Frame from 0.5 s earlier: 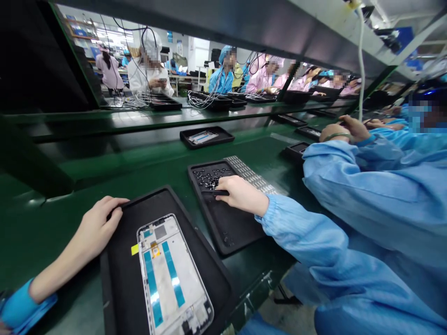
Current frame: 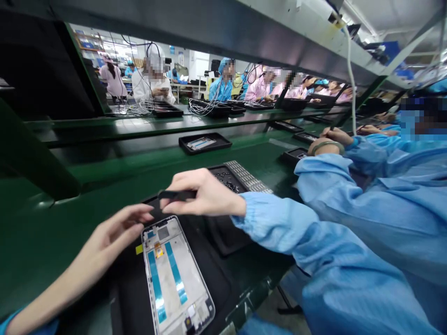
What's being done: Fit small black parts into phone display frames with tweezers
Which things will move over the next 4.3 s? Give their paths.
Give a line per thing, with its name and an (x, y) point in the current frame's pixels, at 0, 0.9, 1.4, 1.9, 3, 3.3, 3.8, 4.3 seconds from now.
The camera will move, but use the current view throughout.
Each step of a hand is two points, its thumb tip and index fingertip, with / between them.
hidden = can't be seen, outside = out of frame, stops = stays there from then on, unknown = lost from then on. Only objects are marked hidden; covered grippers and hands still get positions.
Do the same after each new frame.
black tweezers: (177, 195) (142, 234) (149, 215) (168, 216) (160, 225) (164, 206) (178, 185) (168, 200)
left hand: (140, 221)/(144, 208) (127, 238)/(124, 247) (132, 229)/(134, 233) (147, 237)/(154, 230) (146, 238)/(154, 231) (147, 239)/(159, 231) (147, 241)/(158, 234) (145, 236)/(153, 237)
right hand: (174, 206)/(169, 201) (131, 237)/(123, 235) (134, 228)/(134, 226) (163, 225)/(161, 226) (163, 229)/(164, 229) (163, 224)/(162, 227) (154, 193)/(162, 210) (146, 219)/(160, 213)

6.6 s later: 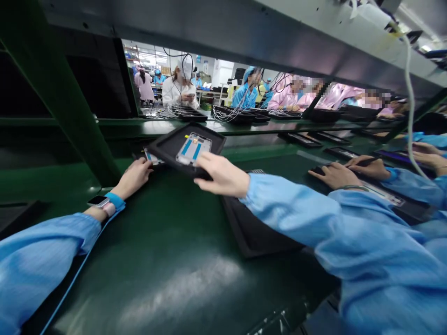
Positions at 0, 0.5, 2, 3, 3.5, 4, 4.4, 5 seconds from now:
black tweezers: (189, 191) (228, 318) (256, 202) (179, 241) (187, 228) (192, 211) (192, 217) (188, 221)
black phone tray: (148, 156) (134, 154) stops
phone display frame with blue strips: (154, 156) (129, 153) stops
black phone tray: (187, 149) (174, 264) (202, 269) stops
phone display frame with blue strips: (193, 150) (185, 263) (210, 277) stops
right hand: (197, 177)/(198, 172) (231, 313)/(223, 300) (250, 204)/(246, 202) (181, 224)/(168, 220) (178, 222)/(167, 218) (182, 218)/(182, 219) (185, 223)/(182, 222) (186, 226)/(182, 224)

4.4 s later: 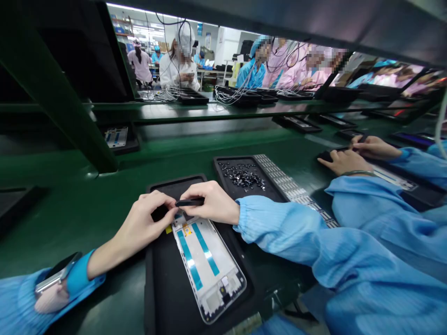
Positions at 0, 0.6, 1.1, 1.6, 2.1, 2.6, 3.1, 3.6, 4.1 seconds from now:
black tweezers: (189, 202) (186, 205) (186, 208) (186, 207) (185, 208) (186, 205) (182, 196) (196, 180) (190, 186)
left hand: (176, 207)/(175, 210) (168, 218)/(172, 211) stops
right hand: (183, 208)/(179, 207) (184, 210)/(181, 208) (184, 212)/(181, 209) (184, 212)/(182, 209) (183, 212)/(182, 209) (185, 210)/(181, 209) (184, 209)/(183, 208) (177, 184)/(183, 191) (172, 199)/(181, 196)

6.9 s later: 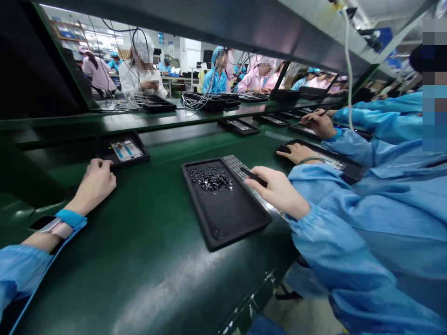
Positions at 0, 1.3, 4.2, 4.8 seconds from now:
black tweezers: (254, 177) (244, 205) (182, 192) (177, 210)
black phone tray: (124, 151) (49, 171) stops
phone display frame with blue strips: (126, 149) (60, 167) stops
black tray of small parts: (223, 198) (211, 224) stops
small black part: hidden hidden (113, 240) (164, 227)
left hand: (116, 171)/(116, 162) (146, 181)/(146, 172) (131, 227)/(126, 236) (165, 224)/(165, 233)
right hand: (245, 180)/(248, 184) (236, 204)/(238, 202) (171, 212)/(166, 210) (169, 226)/(164, 227)

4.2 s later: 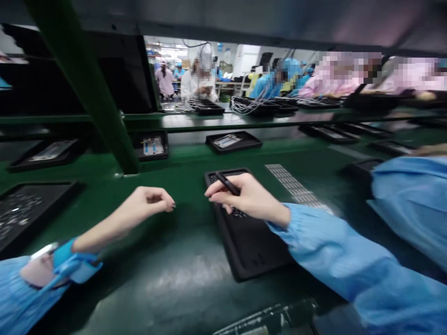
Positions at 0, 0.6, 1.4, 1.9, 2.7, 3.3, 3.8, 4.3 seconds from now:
black tweezers: (228, 184) (219, 200) (230, 187) (226, 192) (228, 197) (221, 200) (219, 200) (225, 196)
small black part: (173, 206) (207, 210) stops
left hand: (187, 200)/(180, 206) (209, 207)/(206, 216) (209, 209)/(207, 211) (208, 210)/(208, 213) (208, 213)/(207, 214) (209, 213)/(209, 215) (213, 213)/(212, 217) (209, 207)/(209, 212)
right hand: (217, 199)/(211, 196) (211, 211)/(206, 211) (210, 202)/(206, 200) (210, 205)/(203, 206) (209, 209)/(205, 207) (210, 209)/(208, 207) (213, 213)/(208, 210) (211, 209)/(206, 207)

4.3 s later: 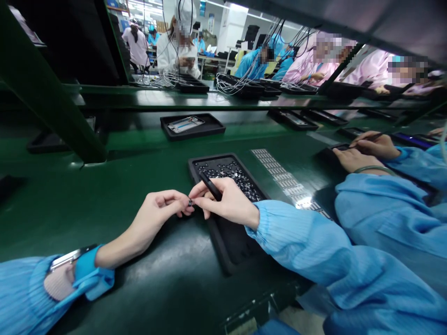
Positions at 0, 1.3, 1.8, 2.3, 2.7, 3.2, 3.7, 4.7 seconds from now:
black tweezers: (210, 186) (202, 199) (205, 194) (224, 185) (192, 182) (168, 193) (165, 197) (158, 205)
black phone tray: (192, 126) hidden (162, 147) (169, 197) (176, 254) stops
phone display frame with blue strips: (185, 124) hidden (158, 143) (163, 197) (168, 261) (181, 262) stops
right hand: (195, 202)/(190, 200) (202, 194)/(200, 192) (203, 194)/(204, 190) (209, 193)/(205, 191) (187, 193)/(187, 193) (159, 201)/(160, 202) (159, 202)/(157, 202) (161, 209)/(157, 206)

